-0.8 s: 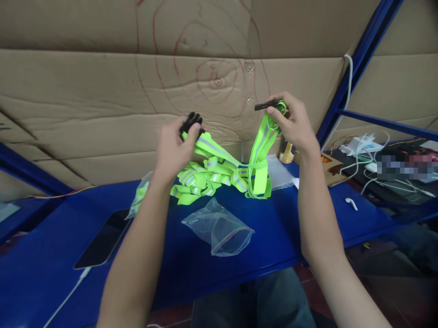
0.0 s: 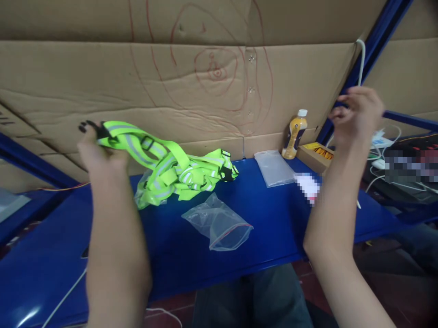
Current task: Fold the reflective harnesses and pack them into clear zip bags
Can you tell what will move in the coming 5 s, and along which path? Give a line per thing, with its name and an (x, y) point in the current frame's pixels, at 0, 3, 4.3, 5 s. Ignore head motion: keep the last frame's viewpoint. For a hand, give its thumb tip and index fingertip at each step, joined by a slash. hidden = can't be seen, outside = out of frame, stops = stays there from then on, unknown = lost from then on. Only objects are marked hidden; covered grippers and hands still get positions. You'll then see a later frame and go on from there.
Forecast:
neon green reflective harness: (163, 164) (200, 185) (209, 168) (211, 162)
left hand: (91, 127)/(94, 128) (138, 107)/(123, 106) (205, 119)/(208, 140) (204, 123)/(204, 136)
right hand: (345, 102)/(351, 93) (262, 101)/(269, 90) (218, 124)/(210, 121) (224, 131)/(208, 129)

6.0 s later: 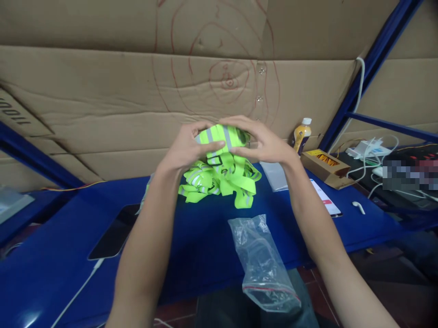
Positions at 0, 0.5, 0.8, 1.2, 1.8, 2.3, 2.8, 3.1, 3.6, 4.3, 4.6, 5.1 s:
neon green reflective harness: (226, 153) (229, 152) (221, 148) (230, 148) (227, 148) (227, 143) (228, 134) (232, 136) (246, 159) (258, 164) (260, 163) (242, 186)
clear zip bag with red seal: (261, 264) (261, 264) (261, 264) (261, 264) (261, 264) (261, 264) (261, 264) (261, 264) (261, 264) (271, 245) (227, 179) (225, 195)
right hand: (229, 152)/(217, 129) (235, 135)/(222, 133) (227, 153)/(222, 133) (244, 140)/(228, 132) (234, 159)/(229, 144) (245, 143)/(227, 133) (234, 118)/(227, 125) (233, 113)/(226, 121) (242, 150)/(239, 147) (257, 161)/(260, 155) (259, 158)/(261, 154) (240, 192)/(237, 177)

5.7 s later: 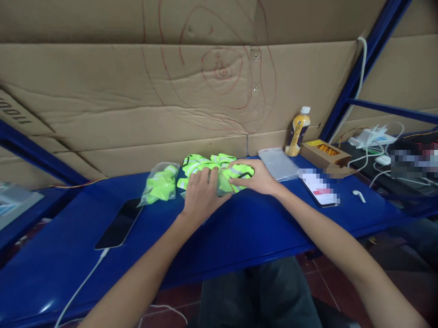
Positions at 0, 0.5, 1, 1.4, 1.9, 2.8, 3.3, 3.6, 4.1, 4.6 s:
neon green reflective harness: (234, 177) (225, 181) (228, 191) (225, 179) (224, 186) (212, 178) (220, 193) (216, 184) (211, 181) (222, 195)
clear zip bag with red seal: (220, 183) (211, 188) (213, 194) (211, 185) (218, 190) (212, 184) (217, 196) (216, 188) (211, 183) (222, 195)
left hand: (231, 189)/(217, 170) (230, 193)/(221, 177) (231, 197)/(228, 180) (226, 190)/(216, 169) (227, 192)/(226, 171) (223, 188)/(216, 163) (225, 197)/(232, 175) (225, 190)/(220, 164) (220, 187)/(214, 161) (212, 172)/(213, 161)
right hand: (229, 182)/(227, 169) (222, 184)/(224, 173) (222, 192)/(225, 187) (221, 188)/(224, 174) (219, 188)/(219, 181) (221, 190)/(221, 186) (229, 197)/(231, 204) (223, 187)/(219, 186) (222, 186)/(219, 184) (220, 181)/(230, 176)

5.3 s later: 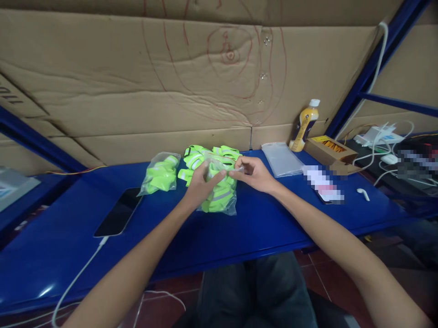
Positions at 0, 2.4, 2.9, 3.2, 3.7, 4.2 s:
neon green reflective harness: (219, 190) (165, 171) (163, 157) stops
clear zip bag with red seal: (219, 188) (166, 171) (162, 157) stops
flat clear zip bag: hidden hidden hidden hidden (277, 157) (221, 164)
left hand: (226, 170)/(221, 166) (170, 161)/(165, 151) (200, 168)/(197, 145) (212, 172)/(203, 151) (220, 175)/(204, 152) (229, 167)/(227, 159)

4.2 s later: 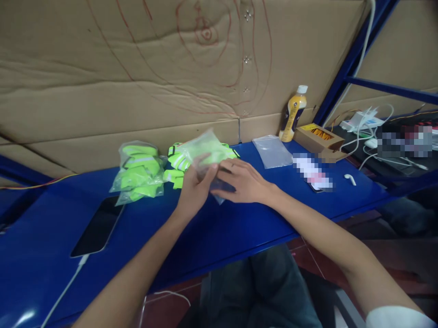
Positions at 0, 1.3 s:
flat clear zip bag: (209, 162) (236, 190)
neon green reflective harness: (224, 153) (245, 139)
left hand: (217, 166)/(215, 157) (238, 159)/(232, 135)
right hand: (214, 184)/(216, 177) (259, 126)/(256, 135)

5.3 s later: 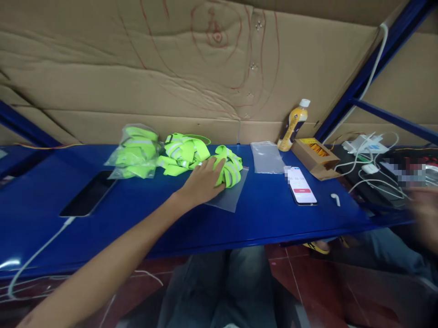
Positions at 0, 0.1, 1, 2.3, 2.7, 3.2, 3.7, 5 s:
neon green reflective harness: (227, 167) (225, 167) (210, 150) (212, 149) (213, 159) (205, 171) (211, 168) (208, 142)
left hand: (223, 181)/(225, 160) (221, 180)/(224, 159) (210, 155)/(201, 142) (194, 150)/(184, 128) (213, 158)/(210, 146) (204, 149)/(192, 164) (197, 140)/(203, 145) (203, 104)/(201, 109)

